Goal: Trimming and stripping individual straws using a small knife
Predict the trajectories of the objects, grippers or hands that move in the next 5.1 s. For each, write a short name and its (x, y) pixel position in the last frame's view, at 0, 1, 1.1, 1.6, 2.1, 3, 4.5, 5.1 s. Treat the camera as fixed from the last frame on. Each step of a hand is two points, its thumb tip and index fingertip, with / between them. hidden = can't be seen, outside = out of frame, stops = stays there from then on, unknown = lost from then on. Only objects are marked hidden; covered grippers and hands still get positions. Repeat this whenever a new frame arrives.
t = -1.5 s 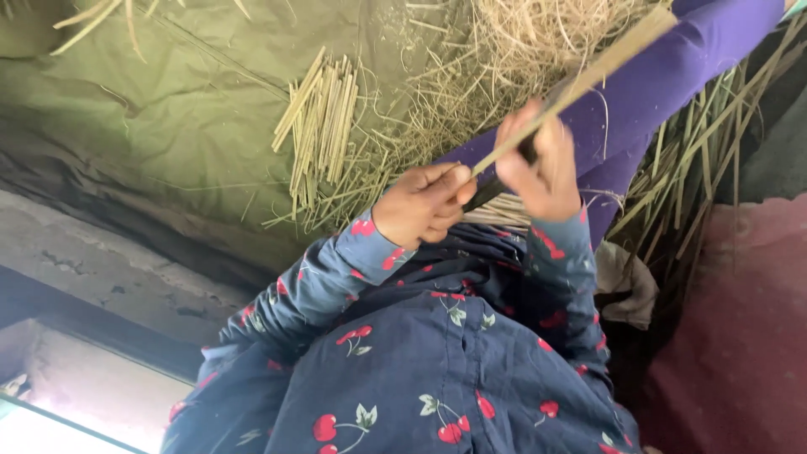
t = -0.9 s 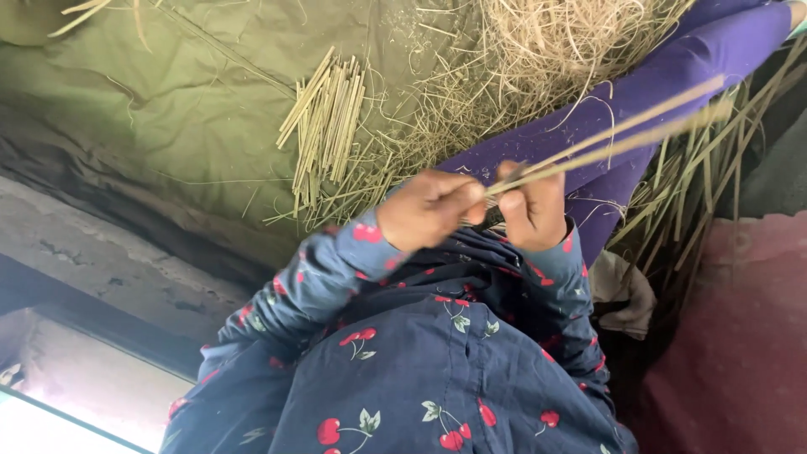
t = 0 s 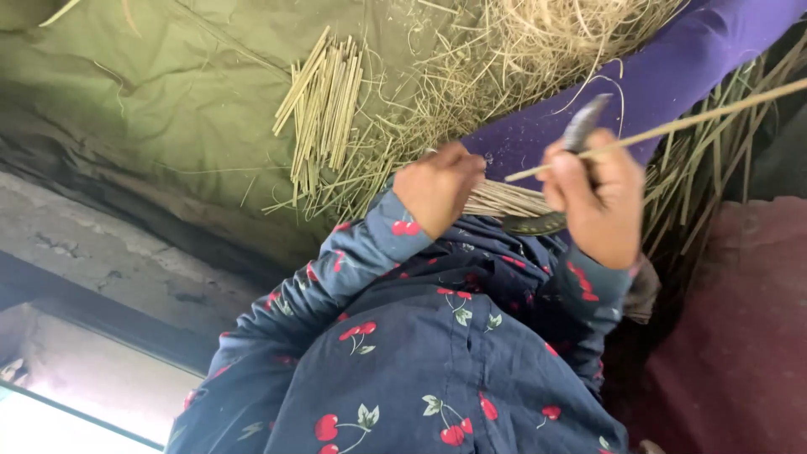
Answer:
small knife with black handle: (569, 151) (513, 161) (496, 165) (453, 157) (590, 98) (496, 137) (538, 116) (428, 169)
thin pale straw: (656, 131) (514, 57) (532, 58) (507, 84) (466, 136) (487, 119) (474, 124) (459, 104)
left hand: (474, 174)/(479, 166) (459, 136)/(462, 128) (457, 138)/(461, 133) (436, 154)/(440, 165) (389, 188)/(396, 186) (416, 179)/(425, 183) (409, 185)/(412, 178) (410, 171)/(409, 168)
right hand: (559, 153)/(551, 157) (515, 132)/(512, 98) (498, 139)/(483, 110) (462, 150)/(452, 134) (616, 69)/(605, 63) (492, 124)/(484, 108) (539, 76)/(536, 66) (423, 168)/(410, 146)

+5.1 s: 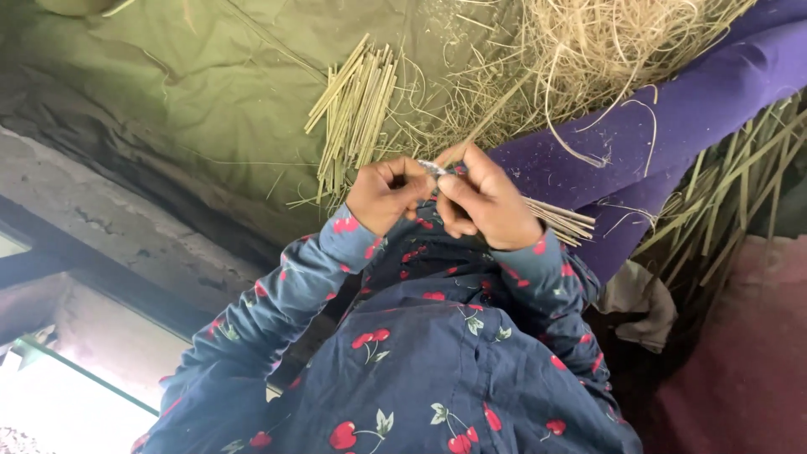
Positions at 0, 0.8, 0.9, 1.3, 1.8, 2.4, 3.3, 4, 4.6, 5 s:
small knife with black handle: (450, 184) (568, 160) (579, 154) (567, 139) (535, 169) (516, 176) (545, 187) (521, 171) (499, 177) (532, 172)
thin pale straw: (485, 124) (516, 151) (518, 154) (503, 150) (499, 121) (530, 122) (558, 112) (509, 76) (555, 107) (518, 150)
left hand: (430, 183)/(429, 181) (442, 206)/(445, 202) (444, 211)/(447, 203) (424, 212)/(425, 210) (435, 175)/(436, 176) (449, 182)/(452, 188) (490, 152)/(499, 140) (453, 136)/(478, 125) (476, 162)/(474, 174) (457, 193)/(461, 202)
right hand: (445, 182)/(435, 160) (575, 121)/(572, 115) (592, 117)/(589, 108) (581, 100)/(586, 106) (544, 134)/(530, 115) (514, 149)/(506, 129) (553, 129)/(542, 119) (529, 153)/(522, 128) (504, 166)/(494, 143) (529, 147)/(524, 135)

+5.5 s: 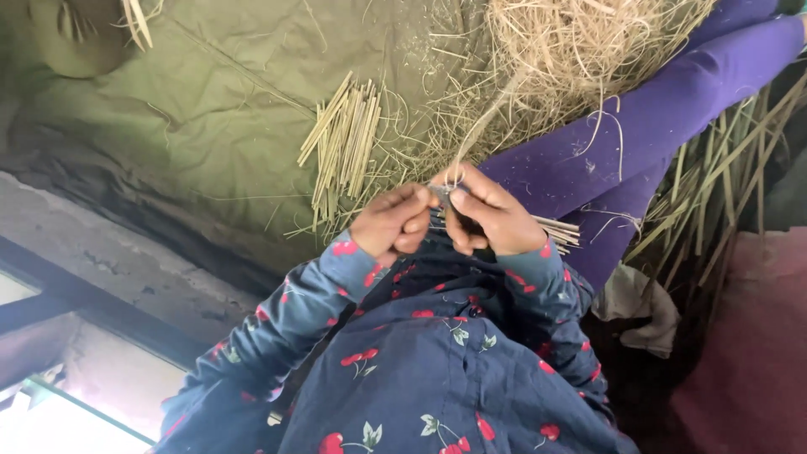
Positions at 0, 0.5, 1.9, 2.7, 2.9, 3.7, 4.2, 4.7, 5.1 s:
small knife with black handle: (455, 209) (446, 199) (499, 191) (459, 174) (477, 177) (452, 209) (457, 218) (478, 199) (566, 181)
thin pale straw: (482, 126) (474, 146) (501, 114) (527, 162) (536, 168) (486, 144) (465, 148) (475, 174) (462, 163)
left hand: (423, 190)/(434, 201) (430, 192)/(430, 193) (412, 184)/(415, 192) (449, 222)/(457, 225) (456, 229)/(465, 238) (433, 210)/(430, 213) (424, 214)/(420, 216) (434, 230)/(432, 234) (389, 229)/(393, 248)
right hand: (456, 194)/(435, 182) (449, 184)/(434, 178) (508, 147)/(496, 129) (503, 150)/(468, 135) (484, 162)/(468, 142) (449, 207)/(433, 192) (459, 210)/(440, 192) (473, 184)/(465, 171) (574, 147)/(568, 136)

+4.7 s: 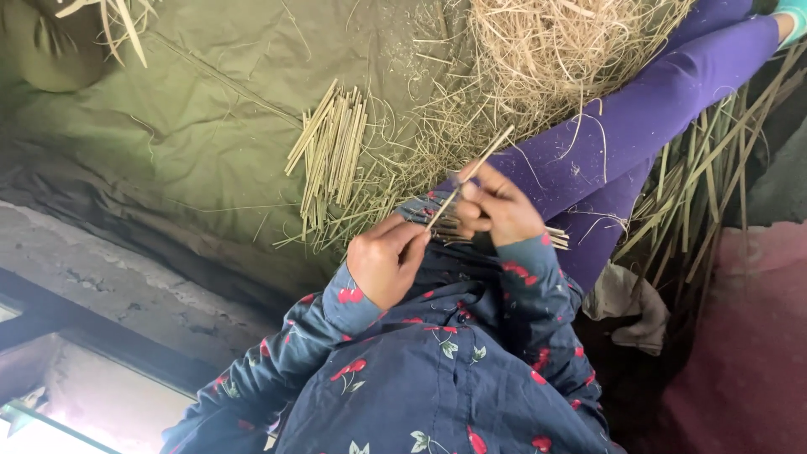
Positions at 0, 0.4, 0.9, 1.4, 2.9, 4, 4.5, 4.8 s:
small knife with black handle: (472, 202) (559, 183) (448, 215) (450, 218) (521, 173) (570, 172) (438, 204) (523, 172)
thin pale straw: (468, 178) (454, 170) (458, 148) (478, 146) (475, 173) (453, 146) (463, 164) (476, 185)
left hand: (428, 235)/(426, 239) (381, 237)/(386, 256) (428, 204)/(435, 231) (432, 215)/(430, 246) (419, 221)/(401, 241) (394, 206)/(396, 211) (411, 219)/(413, 223) (413, 229)/(416, 237)
right hand: (466, 187)/(458, 175) (567, 149)/(561, 138) (452, 208)/(437, 197) (449, 217)/(434, 203) (520, 142)/(511, 133) (584, 137)/(576, 126) (434, 200)/(423, 195) (521, 156)/(509, 153)

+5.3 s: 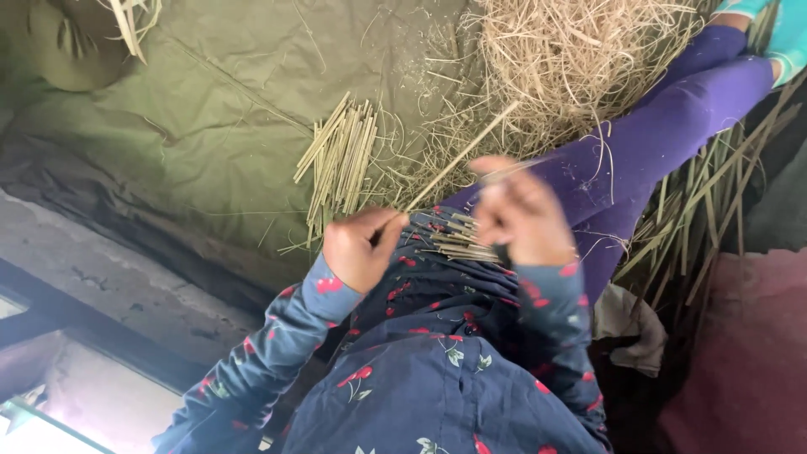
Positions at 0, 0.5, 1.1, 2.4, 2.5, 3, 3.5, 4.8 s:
small knife with black handle: (497, 208) (438, 221) (544, 197) (549, 194) (536, 198) (467, 207) (497, 185) (515, 161)
thin pale straw: (459, 158) (464, 175) (463, 151) (424, 161) (424, 159) (411, 146) (439, 156) (466, 189)
left hand: (403, 217)/(406, 220) (405, 225)/(404, 223) (401, 214)/(396, 212) (392, 209)/(396, 208) (391, 206)/(395, 203) (417, 222)/(404, 196) (412, 202)/(429, 191) (428, 205)/(439, 194)
right hand: (491, 189)/(471, 165) (431, 216)/(421, 207) (543, 164)/(550, 140) (519, 184)/(521, 172) (507, 188)/(508, 179) (451, 211)/(453, 150) (497, 181)/(498, 169) (499, 163)/(503, 145)

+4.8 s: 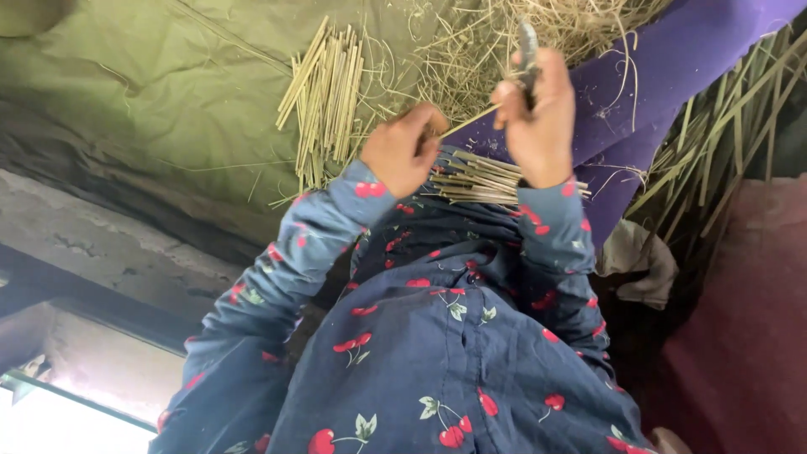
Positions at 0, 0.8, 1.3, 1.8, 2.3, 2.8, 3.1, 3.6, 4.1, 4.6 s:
small knife with black handle: (527, 82) (503, 92) (537, 97) (502, 99) (530, 110) (483, 121) (472, 131) (475, 132) (483, 129) (544, 119)
thin pale straw: (469, 121) (473, 98) (485, 95) (467, 93) (467, 72) (470, 102) (465, 109) (463, 116) (460, 116) (376, 113)
left hand: (425, 143)/(438, 129) (447, 131)/(464, 106) (446, 109)/(441, 66) (489, 112)/(486, 89) (450, 90)/(467, 59) (461, 115)/(478, 96) (452, 123)/(474, 98) (459, 124)/(463, 123) (460, 126)/(462, 114) (417, 130)/(424, 131)
right hand: (508, 87)/(513, 63) (494, 93)/(497, 51) (502, 92)/(507, 84) (487, 129)/(501, 53) (515, 119)/(522, 54) (482, 123)/(494, 82) (469, 134)/(484, 83) (473, 134)/(479, 94) (477, 128)/(477, 92) (537, 118)/(538, 85)

